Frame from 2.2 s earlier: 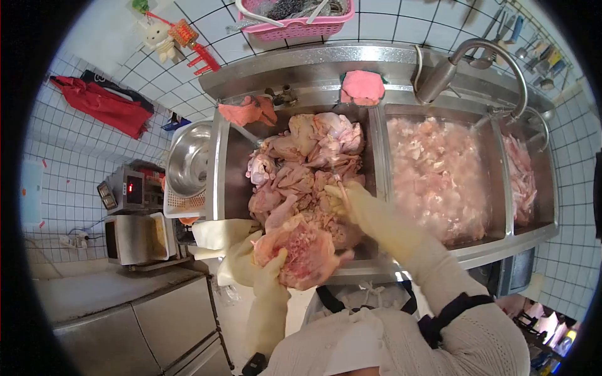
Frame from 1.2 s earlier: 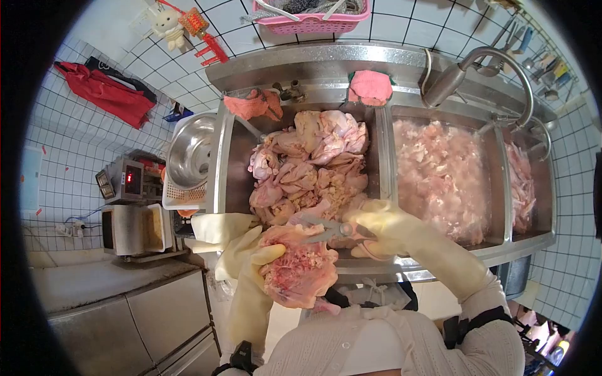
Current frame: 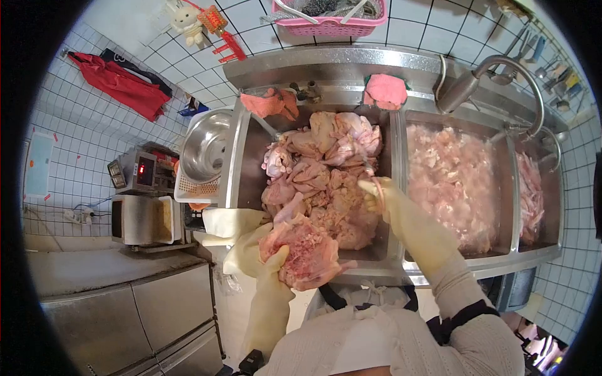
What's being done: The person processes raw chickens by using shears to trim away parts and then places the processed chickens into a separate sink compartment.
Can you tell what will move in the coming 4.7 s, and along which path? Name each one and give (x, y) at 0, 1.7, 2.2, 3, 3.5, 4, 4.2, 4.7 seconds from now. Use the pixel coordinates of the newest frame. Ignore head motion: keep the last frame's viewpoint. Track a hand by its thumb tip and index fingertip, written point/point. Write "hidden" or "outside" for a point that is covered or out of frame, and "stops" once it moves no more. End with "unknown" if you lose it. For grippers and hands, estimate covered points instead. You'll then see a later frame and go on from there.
pink-handled kitchen shears: (375, 182) (374, 227) (367, 217) (505, 222) (538, 222) (494, 228) (458, 228) (414, 221)
split raw chicken: (300, 250) (335, 219) (302, 222) (544, 224) (531, 200) hidden hidden hidden
left hand: (285, 248)/(277, 233) (327, 229)/(313, 205) (289, 225)/(279, 205) (478, 218)/(473, 205) (308, 226)/(304, 225) (288, 186)/(270, 177) (292, 192)/(279, 182) (279, 156)/(276, 148)
right hand: (364, 178)/(361, 189) (386, 230)/(378, 235) (364, 225)/(366, 229) (553, 238)/(552, 235) (539, 207)/(537, 204) (480, 239)/(486, 234) (445, 241)/(453, 229) (404, 234)/(409, 223)

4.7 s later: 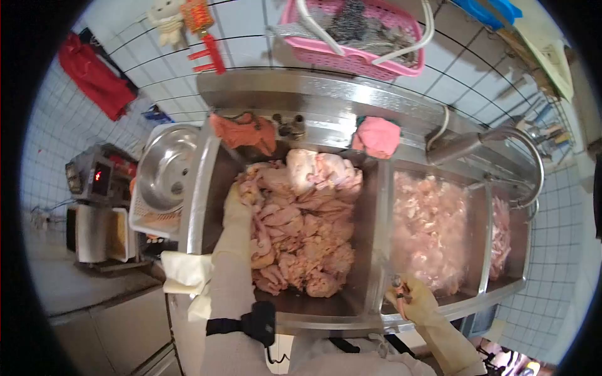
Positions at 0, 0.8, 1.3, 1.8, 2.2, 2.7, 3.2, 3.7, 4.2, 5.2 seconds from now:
pink-handled kitchen shears: (398, 285) (355, 225) (380, 223) (394, 261) (389, 283) (383, 294) (373, 302) (353, 243) (353, 257) (349, 308)
split raw chicken: (256, 199) (325, 268) (334, 271) (342, 291) (335, 319) (327, 345) (329, 337) (319, 294) (289, 321) (322, 360)
left hand: (248, 193)/(245, 183) (301, 276)/(307, 257) (330, 285)/(321, 260) (311, 284)/(323, 259) (309, 304)/(328, 285) (303, 333)/(329, 307) (296, 313)/(332, 304) (306, 307)/(306, 285) (253, 302)/(264, 285) (298, 332)/(324, 320)
right hand: (388, 297)/(393, 287) (342, 260)/(348, 224) (353, 252)/(363, 231) (378, 270)/(371, 264) (402, 284)/(405, 277) (393, 304)/(392, 299) (377, 310)/(378, 302) (345, 248)/(340, 245) (358, 265)/(358, 259) (359, 313)/(352, 299)

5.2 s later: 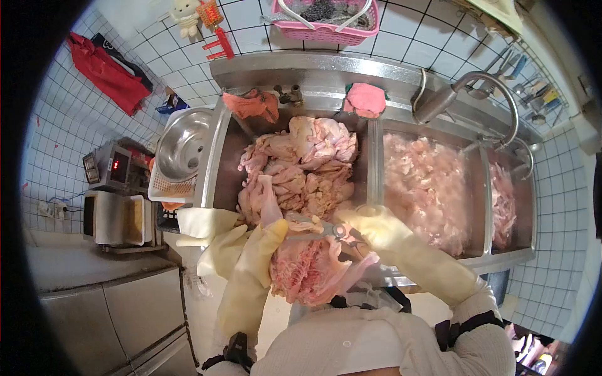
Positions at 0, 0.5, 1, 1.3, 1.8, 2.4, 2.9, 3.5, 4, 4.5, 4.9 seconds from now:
pink-handled kitchen shears: (339, 230) (318, 212) (332, 203) (343, 171) (336, 181) (341, 221) (343, 221) (338, 201) (340, 232) (351, 227) (352, 221)
split raw chicken: (307, 264) (314, 248) (289, 224) (311, 219) (321, 230) (291, 234) (291, 234) (285, 241) (287, 238) (292, 242) (293, 247)
left hand: (282, 221)/(309, 225) (282, 220)/(306, 212) (265, 229)/(267, 211) (297, 268)/(289, 229) (299, 233)/(319, 195) (268, 219)/(269, 206) (277, 229)/(278, 213) (273, 237)/(270, 223) (269, 226)/(267, 209) (274, 230)/(275, 213) (281, 241)/(280, 225)
right hand: (348, 235)/(341, 222) (340, 223)/(326, 227) (322, 208)/(316, 212) (326, 206)/(324, 182) (324, 216)/(319, 187) (345, 244)/(347, 217) (347, 238)/(346, 224) (333, 207)/(333, 214) (350, 248)/(349, 229) (357, 246)/(354, 218) (353, 230)/(348, 226)

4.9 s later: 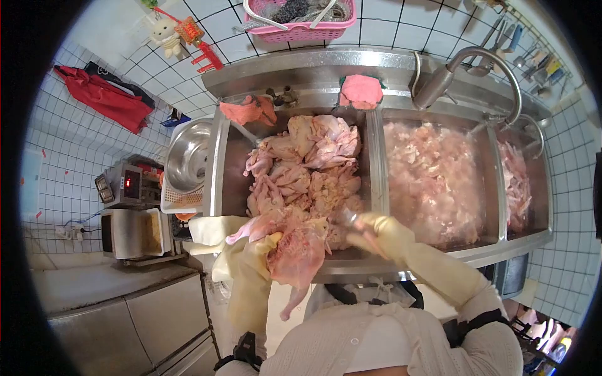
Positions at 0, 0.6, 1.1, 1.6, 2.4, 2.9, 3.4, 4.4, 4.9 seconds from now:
pink-handled kitchen shears: (353, 219) (333, 235) (369, 184) (338, 246) (348, 247) (347, 237) (358, 171) (358, 240) (366, 224)
split raw chicken: (294, 249) (298, 263) (290, 263) (290, 263) (295, 265) (302, 265) (283, 257) (285, 247) (305, 237)
left hand: (282, 244)/(281, 228) (264, 232)/(279, 229) (261, 240)/(273, 220) (270, 235)/(275, 221) (280, 242)/(284, 230) (288, 244)/(290, 234) (260, 243)/(264, 221) (259, 235)/(265, 226) (268, 226)/(277, 220)
right hand: (354, 228)/(349, 225) (337, 221)/(334, 224) (346, 195)/(351, 199) (338, 261)/(328, 242) (357, 270)/(344, 239) (363, 240)/(353, 224) (345, 182)/(352, 184) (368, 261)/(364, 238) (371, 236)/(365, 232)

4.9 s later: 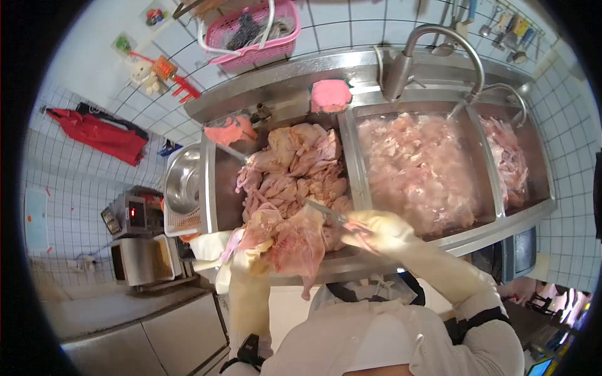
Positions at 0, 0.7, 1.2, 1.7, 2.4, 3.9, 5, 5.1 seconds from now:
pink-handled kitchen shears: (341, 220) (351, 197) (453, 185) (505, 178) (336, 230) (343, 177) (346, 205) (351, 213)
split raw chicken: (288, 240) (289, 230) (514, 191) (507, 159) hidden hidden hidden hidden
split raw chicken: hidden hidden hidden hidden (258, 212) (306, 215) (303, 228) (299, 230)
left hand: (252, 233)/(260, 227) (271, 227)/(265, 217) (512, 196)/(512, 177) (379, 198)/(376, 189) (255, 208)/(248, 208) (286, 218)/(285, 200) (288, 227)/(267, 222) (292, 237)/(274, 224)
right hand: (347, 231)/(342, 228) (364, 200)/(355, 199) (518, 196)/(507, 183) (511, 174)/(506, 170) (333, 219)/(335, 228) (327, 196)/(327, 171) (360, 211)/(360, 201) (359, 214)/(357, 211)

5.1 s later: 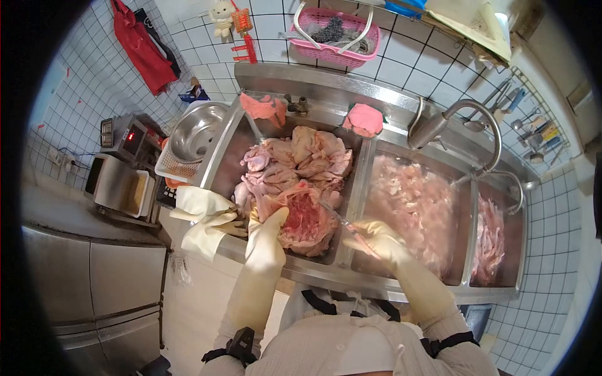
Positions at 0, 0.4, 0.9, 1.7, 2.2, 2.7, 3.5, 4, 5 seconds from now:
pink-handled kitchen shears: (345, 225) (351, 211) (359, 218) (350, 219) (349, 234) (340, 232) (297, 232) (313, 176) (328, 223)
split raw chicken: (300, 217) (302, 223) (301, 246) (296, 246) (292, 265) (294, 268) (261, 232) (300, 217) (278, 228)
left hand: (290, 221)/(280, 202) (290, 213)/(276, 198) (288, 233)/(291, 215) (290, 236)/(284, 215) (281, 256)/(284, 230) (287, 248)/(288, 234) (253, 235)/(236, 226) (264, 221)/(267, 197) (266, 229)/(260, 218)
right hand: (352, 228)/(351, 225) (363, 202)/(363, 207) (372, 220)/(370, 207) (361, 236)/(355, 205) (365, 237)/(360, 219) (345, 241)/(343, 222) (293, 226)/(296, 224) (301, 203)/(296, 173) (334, 238)/(332, 229)

